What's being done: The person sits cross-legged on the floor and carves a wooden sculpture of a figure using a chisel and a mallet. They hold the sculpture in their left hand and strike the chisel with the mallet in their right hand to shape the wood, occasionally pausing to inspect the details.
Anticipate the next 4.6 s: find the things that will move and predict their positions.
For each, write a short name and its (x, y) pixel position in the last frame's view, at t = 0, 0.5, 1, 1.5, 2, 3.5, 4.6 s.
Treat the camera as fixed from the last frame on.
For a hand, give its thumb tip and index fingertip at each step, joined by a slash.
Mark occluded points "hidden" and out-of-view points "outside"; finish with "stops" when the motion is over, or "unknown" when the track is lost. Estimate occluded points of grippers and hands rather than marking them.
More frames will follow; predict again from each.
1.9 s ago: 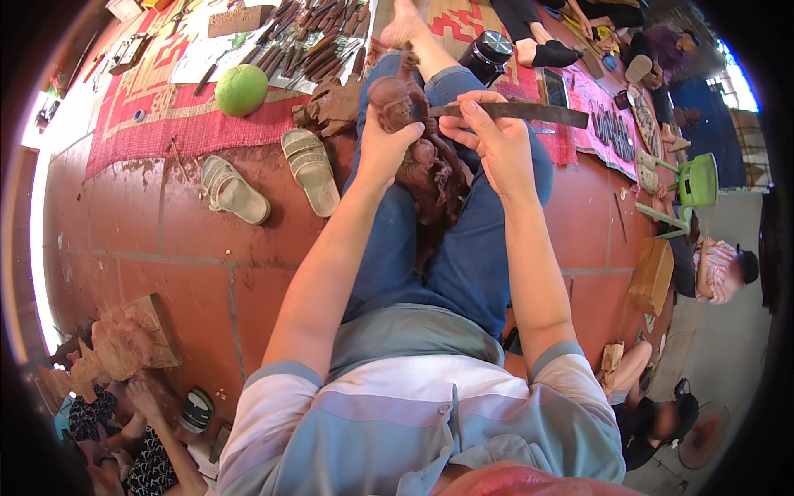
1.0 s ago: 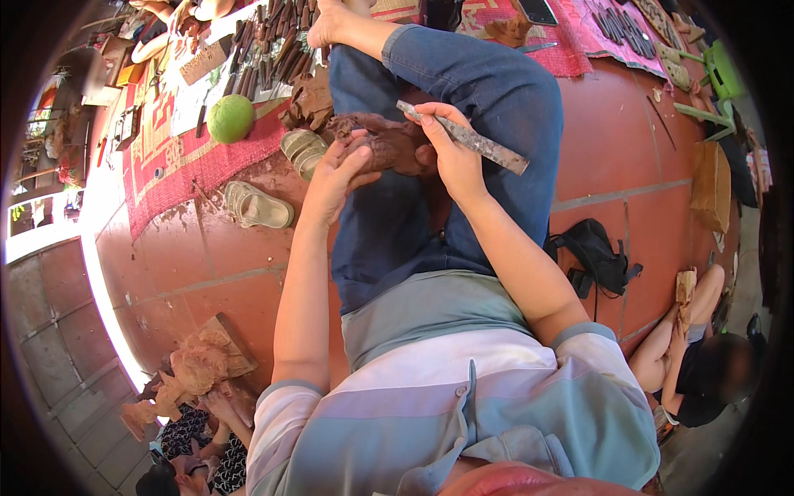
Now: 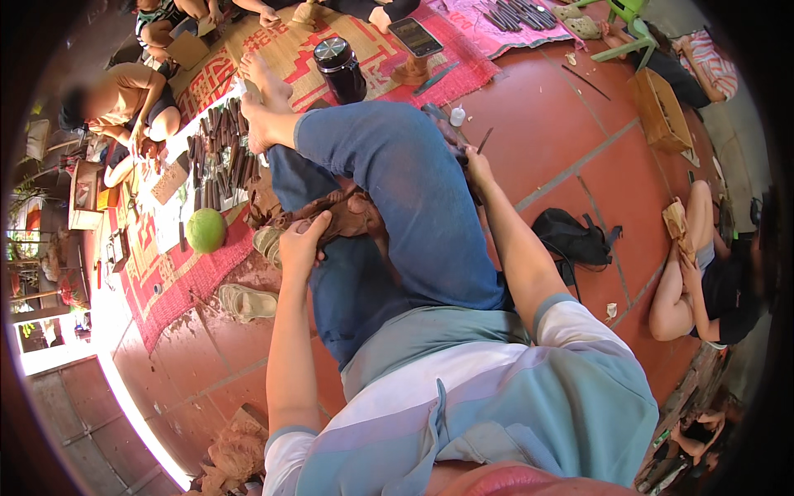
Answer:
carved wooden figure: (337, 218) (345, 233) (344, 230) (337, 235) stops
flat steel chisel: (449, 134) (484, 114) (551, 80) (378, 204) (364, 194) (363, 201) (371, 196)
left hand: (323, 215)/(317, 227) (309, 233)/(332, 254) (297, 257)/(321, 257) (338, 268)/(304, 251) (407, 259)/(344, 214) (410, 270)/(350, 221) (411, 279)/(359, 215)
right hand: (464, 144)/(455, 144) (461, 110)/(454, 117) (550, 48)/(521, 55) (350, 215)/(354, 211) (350, 216)/(345, 212) (343, 220)/(346, 216) (351, 212)/(353, 208)

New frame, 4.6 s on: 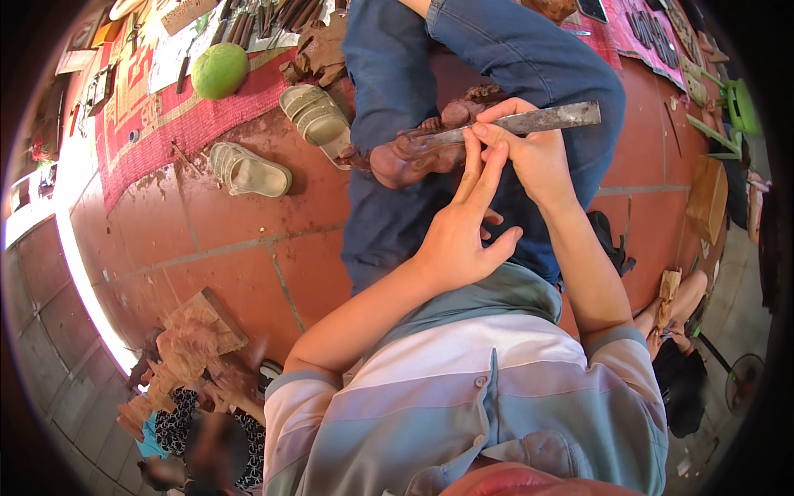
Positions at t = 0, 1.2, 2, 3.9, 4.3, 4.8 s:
flat steel chisel: (511, 125) (520, 138) (510, 142) (506, 128) (525, 134) (524, 136)
left hand: (509, 238)/(492, 140) (417, 198)/(381, 153) (475, 235)/(443, 162) (492, 221)/(446, 145) (503, 224)/(456, 147) (505, 226)/(455, 148)
right hand: (476, 127)/(478, 123) (474, 152)/(480, 142) (465, 145)/(477, 143) (470, 134)/(472, 130) (481, 137)/(485, 132) (480, 139)/(483, 134)

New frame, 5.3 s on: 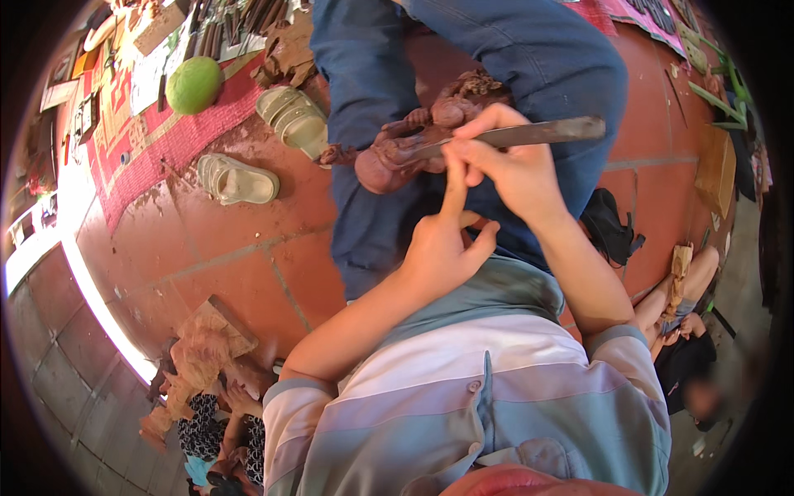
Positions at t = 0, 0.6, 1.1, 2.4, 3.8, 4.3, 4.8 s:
flat steel chisel: (509, 136) (508, 138) (504, 127) (506, 109) (504, 103) (483, 86) (494, 84)
left hand: (486, 229)/(434, 152) (485, 227)/(427, 151) (487, 221)/(436, 143) (479, 213)/(433, 138) (482, 215)/(431, 136) (496, 210)/(433, 130) (495, 208)/(438, 125)
right hand: (454, 143)/(457, 139) (451, 143)/(454, 137) (456, 134)/(459, 129) (452, 125)/(455, 120) (450, 124)/(455, 118) (443, 113)/(445, 108) (448, 112)/(450, 106)

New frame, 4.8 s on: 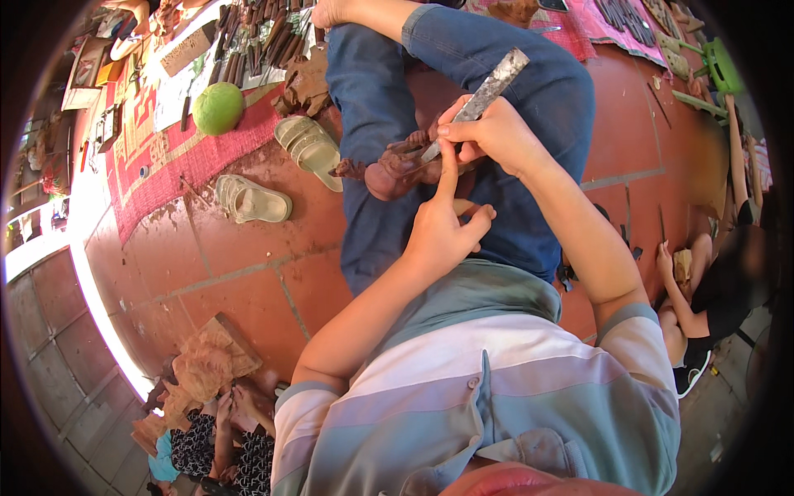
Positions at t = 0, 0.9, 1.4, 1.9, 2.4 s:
flat steel chisel: (476, 104) (464, 102) (460, 131) (481, 140) (481, 146)
left hand: (484, 213)/(432, 144) (466, 212)/(415, 153) (460, 219)/(408, 161) (472, 220)/(430, 159) (476, 227)/(429, 163)
right hand: (439, 131)/(440, 126) (427, 138)/(431, 134) (425, 151)/(429, 147) (443, 146)/(447, 144) (444, 151)/(447, 148)

